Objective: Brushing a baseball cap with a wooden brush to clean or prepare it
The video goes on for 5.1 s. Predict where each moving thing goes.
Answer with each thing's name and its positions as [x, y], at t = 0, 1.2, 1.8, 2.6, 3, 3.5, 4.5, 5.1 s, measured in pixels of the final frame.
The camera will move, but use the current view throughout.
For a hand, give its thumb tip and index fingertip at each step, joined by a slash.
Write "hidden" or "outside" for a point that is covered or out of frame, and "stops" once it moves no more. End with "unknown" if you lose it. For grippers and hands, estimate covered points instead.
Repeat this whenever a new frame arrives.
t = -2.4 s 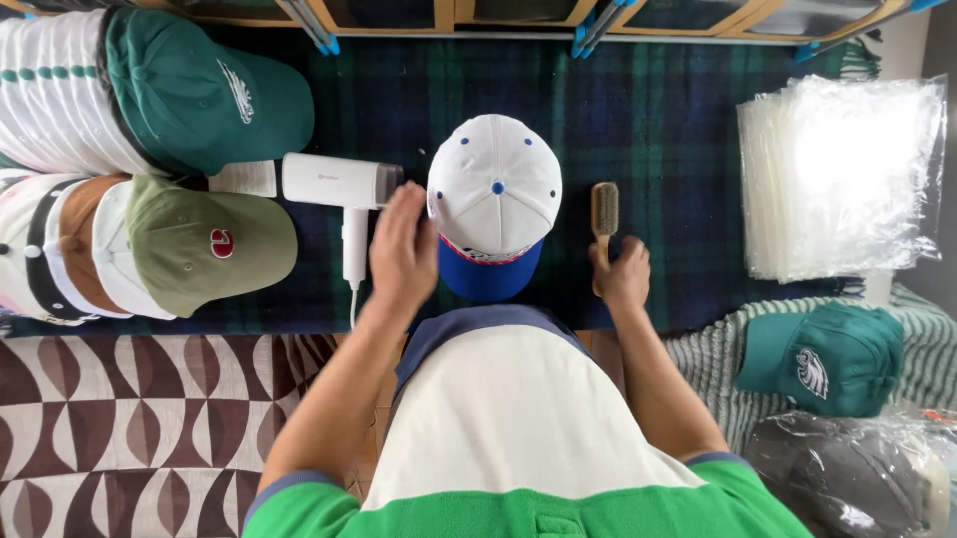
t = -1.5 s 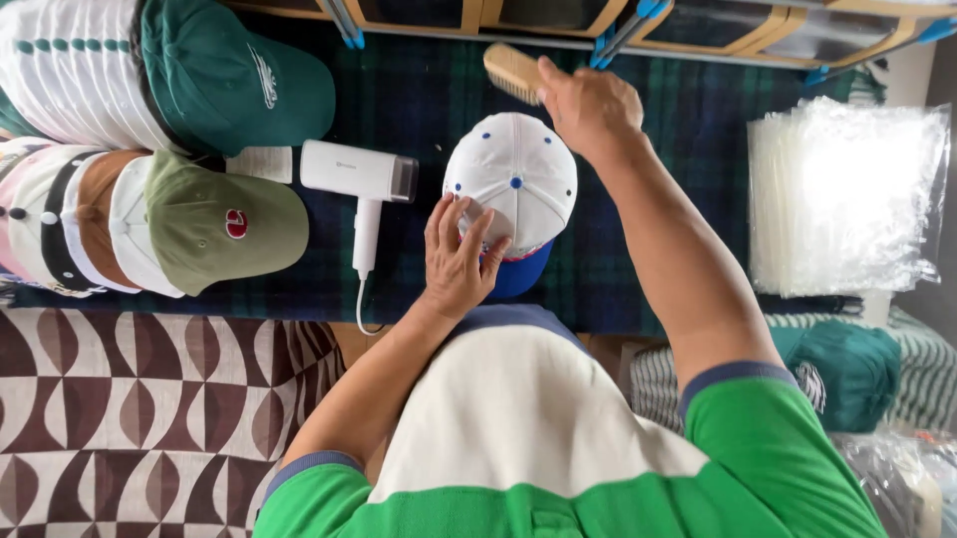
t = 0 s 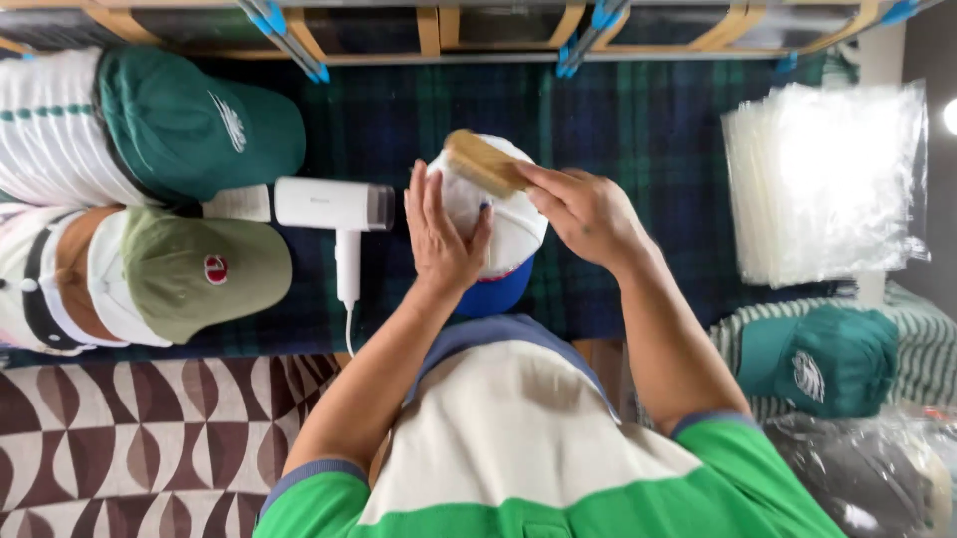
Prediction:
wooden brush: [490, 166] [567, 217] [564, 191] [566, 218] [571, 221] [523, 127] [563, 211] [554, 247]
left hand: [490, 211]/[434, 172] [460, 182]/[454, 150] [459, 181]/[454, 151] [458, 182]/[454, 151] [458, 182]/[451, 152] [449, 184]/[443, 153] [424, 254]/[432, 261] [426, 258]/[439, 272]
right hand: [539, 181]/[528, 160] [574, 251]/[572, 234] [567, 226]/[564, 211] [571, 246]/[568, 231] [572, 266]/[575, 244] [559, 162]/[557, 147] [572, 256]/[569, 254] [549, 295]/[552, 284]

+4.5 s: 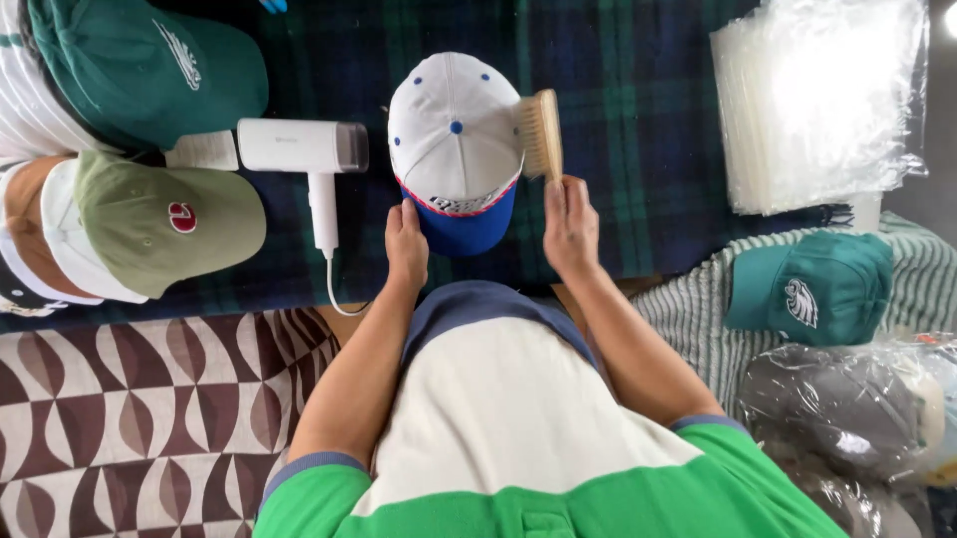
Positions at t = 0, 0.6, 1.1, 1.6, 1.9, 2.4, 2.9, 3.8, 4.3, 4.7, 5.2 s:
wooden brush: [546, 142] [539, 183] [553, 165] [550, 205] [562, 131] [482, 164] [553, 149] [408, 63] [476, 79] [469, 29] [423, 104]
left hand: [407, 203]/[417, 212] [410, 208]/[425, 222] [409, 208]/[422, 221] [409, 210]/[422, 225] [404, 208]/[414, 220] [412, 87]/[424, 81] [397, 101]/[411, 106] [396, 104]/[373, 121] [443, 85]/[423, 101] [428, 42]/[407, 78] [398, 138]/[388, 160]
right hand: [557, 190]/[554, 189] [535, 233]/[538, 223] [554, 212]/[550, 208] [546, 241]/[556, 231] [560, 178]/[557, 173] [521, 186]/[525, 166] [566, 164]/[555, 167] [470, 181]/[468, 174] [467, 177]/[465, 174] [474, 174]/[472, 171] [491, 149]/[501, 101]

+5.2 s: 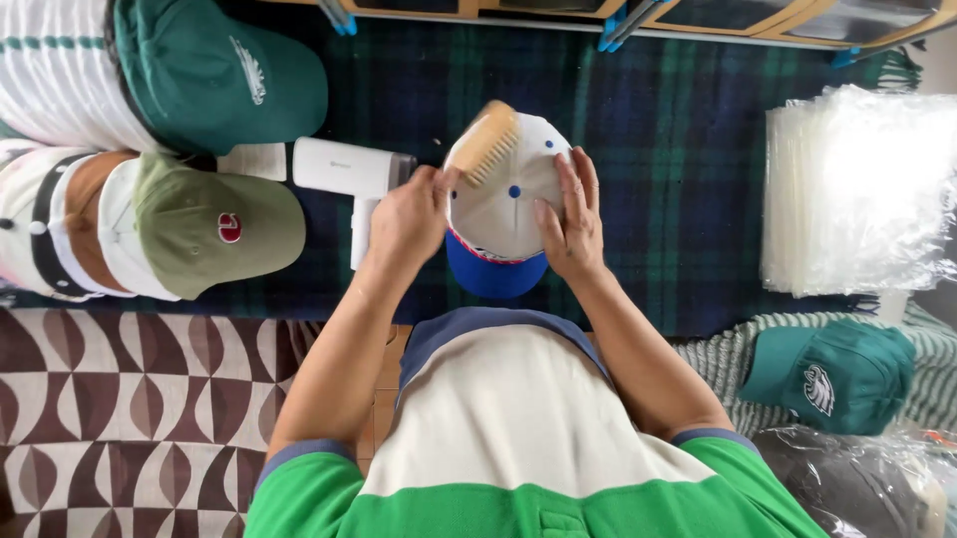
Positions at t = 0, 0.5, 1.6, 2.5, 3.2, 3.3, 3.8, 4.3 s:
wooden brush: [480, 146] [419, 175] [451, 154] [536, 153] [425, 200] [431, 200] [453, 182] [463, 211]
left hand: [451, 179]/[435, 194] [408, 202]/[413, 218] [434, 186]/[419, 201] [495, 163]/[470, 175] [417, 234]/[433, 262] [423, 227]/[439, 254] [447, 228]/[449, 243] [464, 254]/[458, 264]
right hand: [542, 200]/[559, 156] [544, 201]/[565, 153] [550, 202]/[573, 156] [578, 160]/[578, 150] [544, 146]/[558, 118] [544, 145]/[557, 117] [558, 141]/[557, 118] [557, 141]/[557, 119]

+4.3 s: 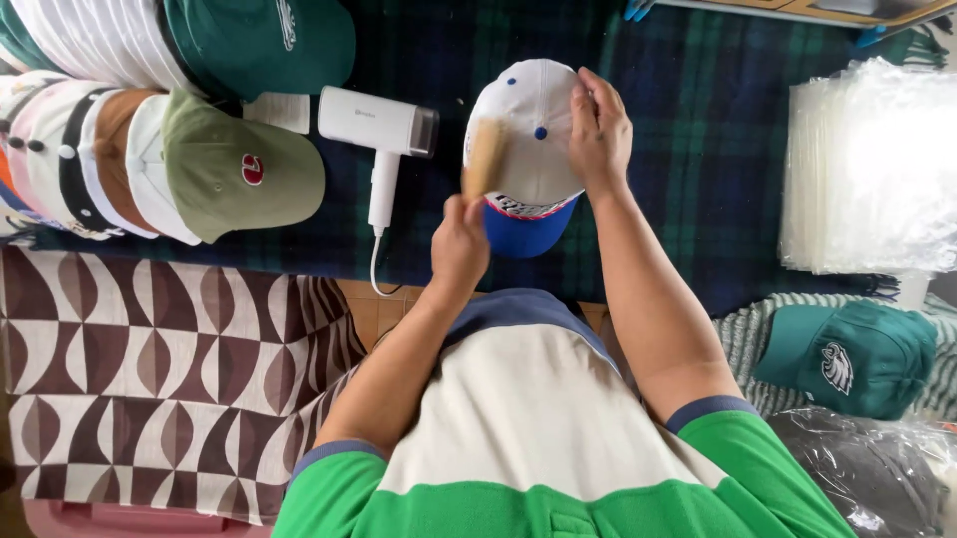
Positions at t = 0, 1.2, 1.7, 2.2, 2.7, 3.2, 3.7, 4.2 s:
wooden brush: [481, 164] [450, 138] [511, 136] [513, 72] [541, 42] [574, 66] [633, 129] [492, 206]
left hand: [481, 206]/[474, 220] [435, 163]/[442, 193] [476, 171]/[458, 183] [479, 92]/[460, 120] [540, 111]/[539, 113] [471, 205]/[464, 198] [471, 203]/[473, 205] [467, 203]/[472, 208]
right hand: [580, 91]/[579, 73] [599, 89]/[585, 80] [599, 94]/[586, 82] [597, 95]/[585, 84] [524, 143]/[547, 84] [601, 89]/[597, 97] [624, 175]/[632, 188] [521, 240]/[538, 237]

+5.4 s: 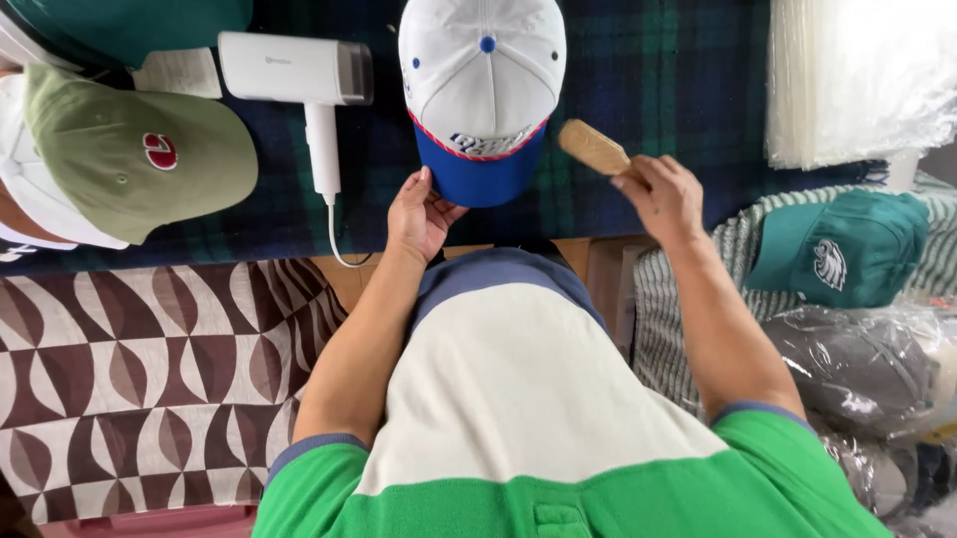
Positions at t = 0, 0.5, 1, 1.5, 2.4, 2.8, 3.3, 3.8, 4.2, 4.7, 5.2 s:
wooden brush: [598, 151] [603, 141] [590, 137] [514, 188] [578, 98] [564, 150] [581, 58] [521, 88] [588, 35] outside [500, 27]
left hand: [426, 167]/[432, 176] [422, 167]/[429, 175] [424, 169]/[432, 175] [429, 172]/[436, 177] [424, 168]/[434, 173] [424, 167]/[432, 173] [438, 12]/outside outside outside [433, 140]/[408, 102] [534, 96]/[529, 92]
right hand: [604, 181]/[620, 169] [618, 168]/[629, 161] [605, 161]/[616, 147] [562, 182]/[569, 174] [581, 146]/[590, 143] [579, 162]/[589, 142] [585, 99]/[567, 129] [565, 125]/[573, 133] [596, 72]/[578, 103] [581, 24]/[571, 65] [519, 115]/[530, 68]

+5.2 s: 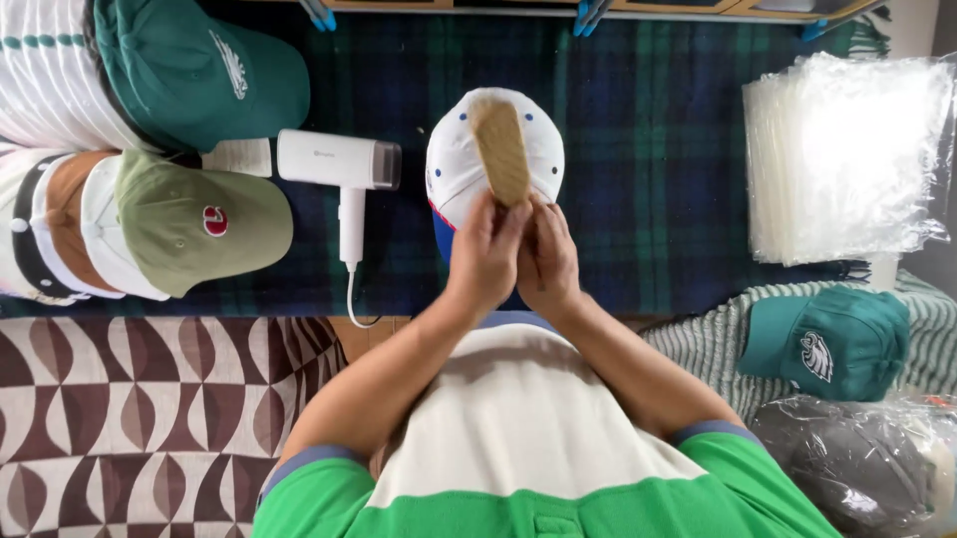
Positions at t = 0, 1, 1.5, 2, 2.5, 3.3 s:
wooden brush: [504, 157] [465, 73] [523, 142] [451, 136] [416, 191] [418, 251]
left hand: [530, 209]/[527, 204] [462, 72]/[438, 89] [488, 136]/[464, 145] [422, 173]/[424, 189] [405, 220]/[425, 239] [444, 276]/[448, 284]
right hand: [518, 222]/[527, 189] [510, 215]/[508, 201] [507, 217]/[507, 201] [519, 172]/[520, 158] [521, 142]/[518, 113] [455, 286]/[450, 261]

